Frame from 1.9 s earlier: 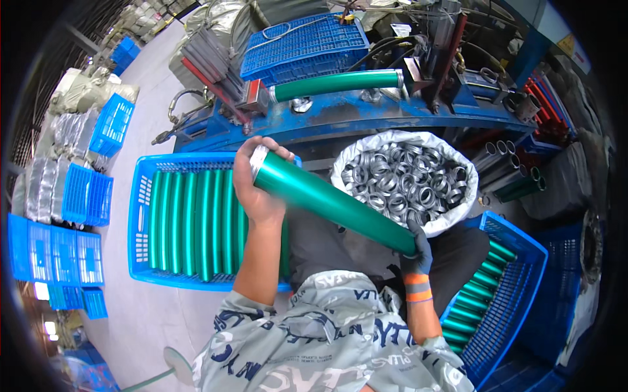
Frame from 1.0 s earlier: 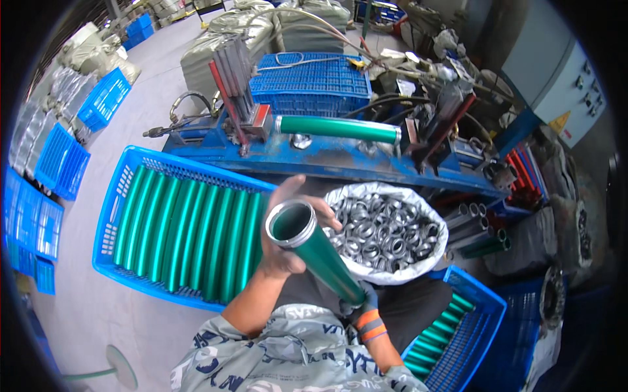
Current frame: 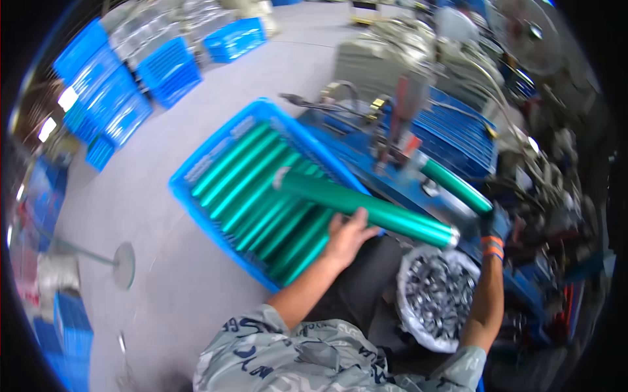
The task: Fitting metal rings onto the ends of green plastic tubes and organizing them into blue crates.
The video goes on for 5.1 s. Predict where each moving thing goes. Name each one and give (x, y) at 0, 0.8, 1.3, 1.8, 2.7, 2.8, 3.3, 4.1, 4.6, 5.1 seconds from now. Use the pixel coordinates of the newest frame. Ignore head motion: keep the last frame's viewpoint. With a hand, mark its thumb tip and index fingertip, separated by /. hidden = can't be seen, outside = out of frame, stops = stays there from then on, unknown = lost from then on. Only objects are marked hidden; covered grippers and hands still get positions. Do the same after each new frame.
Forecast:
green tube: (365, 208) (464, 200) (453, 187) stops
green tube: (457, 186) (510, 333) (510, 332) outside outside (449, 391) hidden hidden hidden hidden
green tube: hidden hidden hidden hidden hidden hidden hidden (391, 259) (419, 296) (410, 300)
metal ring: (281, 178) (415, 163) (406, 156) (406, 156) hidden hidden hidden (414, 163) stops
metal ring: hidden hidden hidden hidden hidden hidden hidden (455, 315) (464, 332) (449, 328)
left hand: (360, 210)/(362, 204) (462, 194)/(456, 192) (456, 179)/(450, 183) (455, 180)/(449, 188) (378, 189)/(373, 181) (364, 198)/(357, 186) (303, 238)/(287, 226) (373, 275)/(381, 252) (395, 298)/(416, 282) (390, 300)/(413, 286)
right hand: (477, 212)/(492, 196) (470, 349)/(473, 342) (472, 351)/(471, 341) outside (441, 381)/(429, 381) (440, 374)/(431, 372) (486, 340)/(490, 335) (467, 324)/(461, 310) (469, 344)/(467, 323) (434, 339)/(460, 315)

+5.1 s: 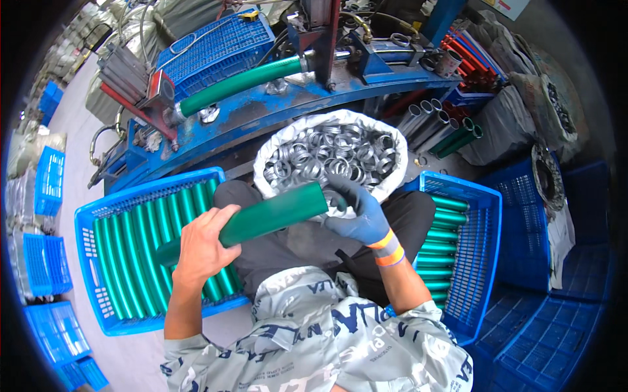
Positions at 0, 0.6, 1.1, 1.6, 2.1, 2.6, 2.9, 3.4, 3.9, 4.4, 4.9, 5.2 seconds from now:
green tube: (250, 221) (254, 232) (259, 237) (198, 224) (222, 227) (227, 228) (228, 229) (229, 229) (235, 227) (224, 225) (222, 223) (220, 222)
metal ring: (332, 198) (325, 208) (284, 184) (156, 145) (139, 228) (143, 230) (144, 231) (148, 231) (151, 238) (133, 254) (133, 243) (131, 242)
metal ring: hidden hidden hidden (318, 178) (333, 186) (338, 191) (341, 192) (359, 210) (333, 194) (308, 200) stops
left hand: (234, 242)/(234, 209) (242, 252)/(245, 220) (257, 287)/(266, 253) (217, 260)/(229, 224) (181, 228)/(201, 215) (186, 229)/(205, 215) (188, 229)/(206, 216) (189, 229)/(207, 217) (196, 230)/(210, 216) (193, 233)/(203, 218) (193, 230)/(201, 213) (193, 229)/(201, 213)
right hand: (328, 223)/(331, 175) (327, 236)/(323, 183) (307, 195)/(306, 179) (329, 179)/(321, 182) (363, 189)/(338, 166) (373, 192)/(338, 162) (366, 186)/(324, 174) (364, 189)/(332, 195) (357, 197)/(332, 182) (310, 220)/(306, 182) stops

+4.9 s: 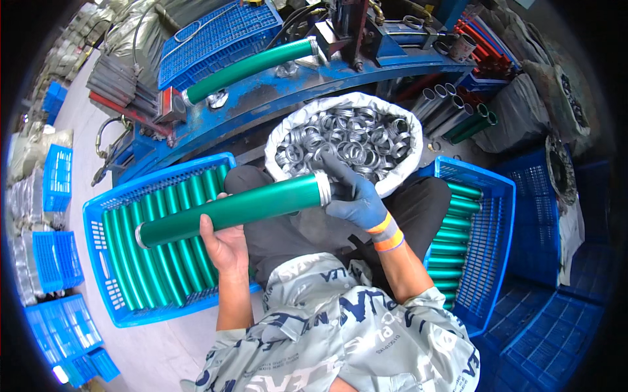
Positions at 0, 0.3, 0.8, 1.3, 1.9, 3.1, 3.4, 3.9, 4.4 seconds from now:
green tube: (248, 68) (248, 68) (248, 68) (248, 68) (216, 37) (512, 166) (479, 250) (448, 223) hidden
green tube: (234, 211) (231, 210) (228, 209) (210, 184) (218, 164) (245, 66) stops
metal ring: (186, 97) (186, 97) (186, 97) (186, 97) (147, 39) (560, 97) (526, 253) (483, 226) hidden
metal ring: (140, 235) (138, 235) (138, 241) (143, 222) (149, 202) (180, 99) stops
metal ring: (323, 188) (321, 188) (315, 180) (280, 150) (301, 130) (312, 43) stops
left hand: (202, 219)/(211, 201) (202, 218)/(210, 201) (206, 216)/(212, 199) (179, 204)/(196, 187) (210, 171)/(216, 162) (230, 115)/(231, 117) (224, 159)/(214, 153) (233, 162)/(225, 155) (250, 184)/(243, 177)
right hand: (327, 208)/(321, 164) (327, 210)/(320, 168) (321, 197)/(313, 162) (302, 90)/(303, 77) (277, 51)/(278, 21) (482, 208)/(481, 197) (462, 248)/(461, 248) (434, 218)/(426, 226) (464, 178)/(461, 176)

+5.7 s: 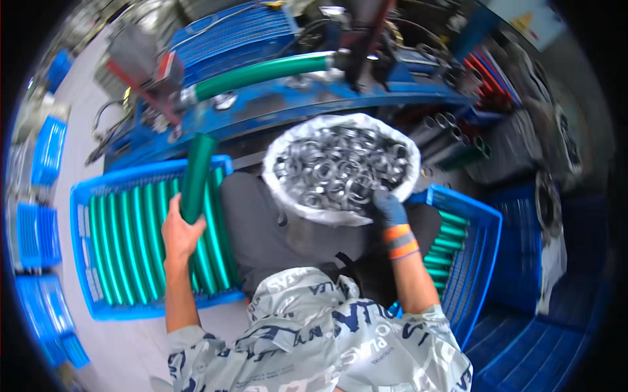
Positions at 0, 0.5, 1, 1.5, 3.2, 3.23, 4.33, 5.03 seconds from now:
green tube: (193, 191) (280, 216) (266, 232) (270, 225) (248, 217) (248, 217) (240, 207) (247, 204)
metal ring: (361, 188) (363, 201) (356, 217) (342, 197) (145, 240) (146, 240) (146, 228) (168, 220)
metal ring: hidden hidden hidden hidden (347, 198) (347, 198) (334, 186) (328, 187)
left hand: (204, 217)/(183, 195) (259, 237)/(266, 203) (251, 248)/(264, 215) (255, 243)/(262, 210) (218, 223)/(228, 204) (218, 222)/(228, 204) (209, 213)/(221, 197) (204, 209)/(221, 198)
right hand: (374, 194)/(366, 189) (376, 210)/(365, 192) (356, 239)/(357, 184) (356, 199)/(350, 166) (329, 210)/(347, 162) (329, 209)/(347, 163) (321, 193)/(330, 152) (326, 217)/(343, 148)

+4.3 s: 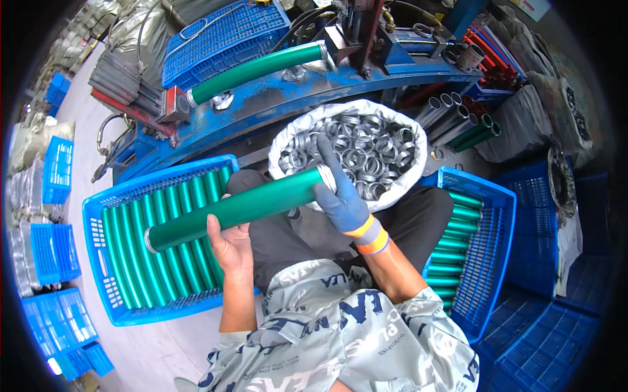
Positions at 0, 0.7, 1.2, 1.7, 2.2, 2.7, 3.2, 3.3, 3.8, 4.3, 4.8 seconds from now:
green tube: (255, 70) (255, 70) (255, 70) (255, 70) (255, 70) (249, 69) (332, 8) (445, 43) (489, 155) (508, 172) (470, 270)
green tube: (238, 209) (246, 204) (224, 192) (169, 183) (179, 185) (185, 185) (232, 139) (245, 100) (258, 67) stops
metal ring: (191, 97) (191, 97) (191, 97) (191, 97) (191, 97) (186, 97) outside outside (536, 86) (552, 105) (515, 270)
metal ring: (324, 51) (324, 51) (324, 51) (324, 51) (324, 51) (317, 46) (367, 119) (377, 137) (419, 225) (438, 239) (421, 268)
metal ring: (149, 240) (172, 231) (150, 229) (100, 229) (104, 222) (117, 225) (140, 162) (152, 127) (188, 93) (186, 94) hidden
metal ring: (327, 179) (319, 182) (288, 155) (209, 127) (232, 136) (229, 136) (316, 110) (333, 72) (331, 46) (328, 46) hidden
left hand: (208, 218)/(219, 200) (203, 215)/(220, 201) (188, 208)/(205, 195) (154, 204)/(167, 189) (158, 205)/(170, 190) (163, 204)/(180, 190) (216, 147)/(228, 139) (230, 109)/(242, 104) (251, 64)/(257, 71) (251, 62)/(260, 74) (248, 78)/(250, 84)
right hand: (313, 189)/(321, 144) (318, 214)/(333, 139) (317, 149)/(313, 119) (236, 96)/(229, 65) (245, 163)/(230, 119) (270, 69)/(269, 37) (355, 70)/(362, 46) (410, 101)/(414, 82) (466, 199)/(450, 171) (485, 214)/(477, 200) (455, 264)/(450, 268)

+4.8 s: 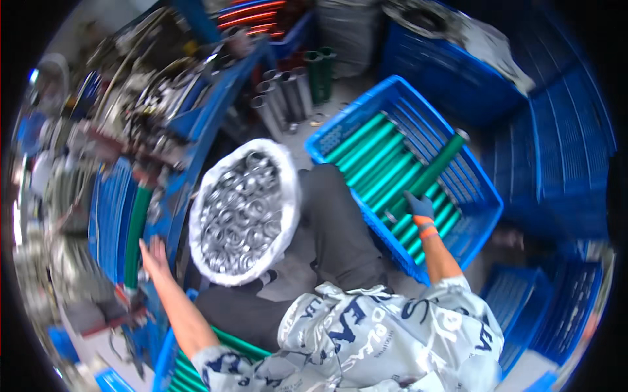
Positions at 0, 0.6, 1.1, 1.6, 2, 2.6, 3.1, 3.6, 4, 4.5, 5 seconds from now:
green tube: (428, 176) (379, 178) hidden hidden hidden hidden hidden hidden hidden hidden hidden
green tube: hidden hidden hidden (223, 348) (196, 316) (225, 327) (230, 329) (213, 327) (203, 359) (208, 344) (205, 341)
metal ring: (462, 135) (410, 146) hidden hidden hidden hidden hidden hidden hidden hidden hidden
metal ring: hidden hidden hidden hidden (231, 261) (233, 266) (233, 278) (200, 287) outside outside outside
metal ring: hidden hidden hidden hidden hidden hidden hidden hidden (237, 262) (229, 284) (217, 288)
left hand: (140, 242)/(147, 240) (171, 320)/(166, 322) (232, 363)/(227, 370) (239, 350)/(228, 359) (221, 342)/(202, 339) (230, 352)/(209, 337) (235, 350)/(216, 335) (238, 352)/(212, 340) (196, 374)/(188, 358) (201, 362)/(197, 348) (200, 357)/(196, 343)
right hand: (405, 192)/(408, 196) (367, 186)/(368, 199) (285, 169)/(281, 158) (261, 240)/(255, 230) (239, 278)/(218, 225) (239, 275)/(219, 237) (229, 274)/(217, 261) (257, 260)/(255, 258) (240, 249)/(231, 255) (236, 289)/(221, 270) (223, 283)/(211, 272)

